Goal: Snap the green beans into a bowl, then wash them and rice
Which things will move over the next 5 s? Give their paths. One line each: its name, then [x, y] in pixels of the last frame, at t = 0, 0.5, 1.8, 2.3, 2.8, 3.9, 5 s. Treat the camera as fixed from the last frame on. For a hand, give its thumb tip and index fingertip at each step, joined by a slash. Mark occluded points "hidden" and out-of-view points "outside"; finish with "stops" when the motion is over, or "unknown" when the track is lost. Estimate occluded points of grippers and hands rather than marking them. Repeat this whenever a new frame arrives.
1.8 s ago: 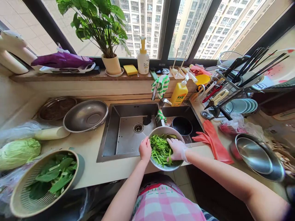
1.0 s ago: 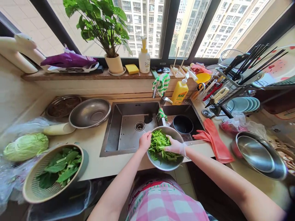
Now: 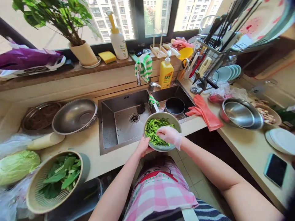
steel mixing bowl: [163, 131] [181, 147] hidden hidden [203, 169] [151, 148] [163, 141]
snapped green beans: [158, 131] [178, 148] hidden hidden [199, 167] [149, 146] [160, 143]
left hand: [150, 139]/[151, 134] [166, 152]/[165, 142] [169, 149]/[169, 149] [177, 151]/[178, 151] [187, 170]/[181, 155] [143, 163]/[141, 161] [153, 155]/[151, 144]
right hand: [159, 137]/[159, 139] [185, 151]/[180, 149] unknown

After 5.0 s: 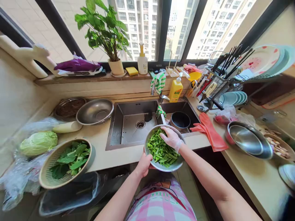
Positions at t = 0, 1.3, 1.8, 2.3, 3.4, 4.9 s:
steel mixing bowl: [165, 148] [166, 127] [166, 129] [166, 128] [167, 129] [168, 136]
snapped green beans: [162, 149] [168, 127] [162, 130] [161, 130] [162, 128] [164, 139]
left hand: [154, 158]/[153, 148] [157, 134]/[154, 125] [157, 135]/[152, 128] [159, 136]/[155, 130] [160, 136]/[155, 129] [158, 137]/[157, 131]
right hand: [161, 135]/[160, 130] [155, 127]/[156, 129] [163, 132]/[164, 124] [159, 128]/[161, 125] [164, 131]/[163, 120] [161, 135]/[162, 132]

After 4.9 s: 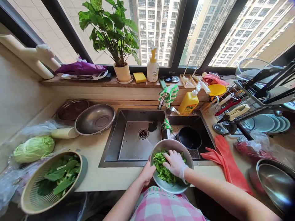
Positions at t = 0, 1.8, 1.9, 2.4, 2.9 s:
steel mixing bowl: [171, 166] [172, 157] stops
snapped green beans: [166, 166] [165, 155] [166, 154] [165, 152] [165, 152]
right hand: [164, 161]/[165, 156] [168, 166]/[173, 147] [167, 169]/[173, 150] [169, 159]/[170, 152] [176, 165]/[173, 153]

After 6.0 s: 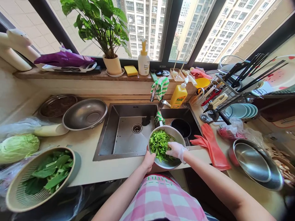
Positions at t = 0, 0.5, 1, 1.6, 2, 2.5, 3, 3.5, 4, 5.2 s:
steel mixing bowl: [167, 147] [167, 152] [169, 151] [169, 150] [169, 152] [170, 153] [168, 152] [170, 153] [169, 146] [168, 146]
snapped green beans: [160, 145] [160, 151] [164, 153] [165, 151] [166, 152] [168, 154] [165, 154] [166, 154] [165, 146] [160, 145]
left hand: [157, 153]/[155, 145] [154, 149]/[154, 138] [153, 144]/[153, 136] [153, 144]/[153, 135] [155, 141]/[155, 133] [154, 142]/[155, 136] [153, 150]/[154, 146] [154, 152]/[154, 145] [156, 149]/[154, 142] [158, 153]/[154, 146]
right hand: [167, 152]/[169, 148] [163, 155]/[162, 148] [158, 157]/[159, 152] [157, 152]/[158, 148] [155, 152]/[156, 147] [158, 154]/[161, 155] [166, 143]/[168, 138] [156, 152]/[158, 150] [159, 156]/[157, 149] [161, 150]/[162, 142]

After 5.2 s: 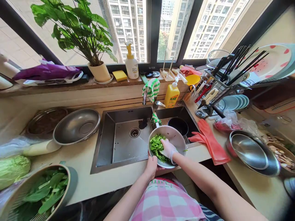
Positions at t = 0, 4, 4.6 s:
steel mixing bowl: [167, 147] [142, 117] [148, 119]
snapped green beans: [159, 147] [139, 120] [145, 123]
left hand: [157, 156]/[152, 149] [138, 126]/[133, 123] [141, 127]/[137, 123]
right hand: [160, 151]/[160, 143] [146, 115]/[146, 117] [147, 118]/[144, 113]

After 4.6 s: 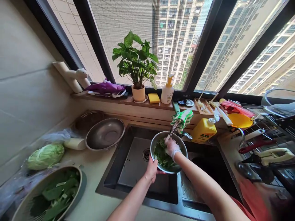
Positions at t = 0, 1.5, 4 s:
perforated steel colander: [105, 134] [105, 134] [100, 128]
left hand: [159, 161]/[155, 152] [157, 160]/[152, 150] [86, 135]/[86, 133]
right hand: [168, 149]/[165, 140] [154, 144]/[153, 145] [173, 166]/[174, 165]

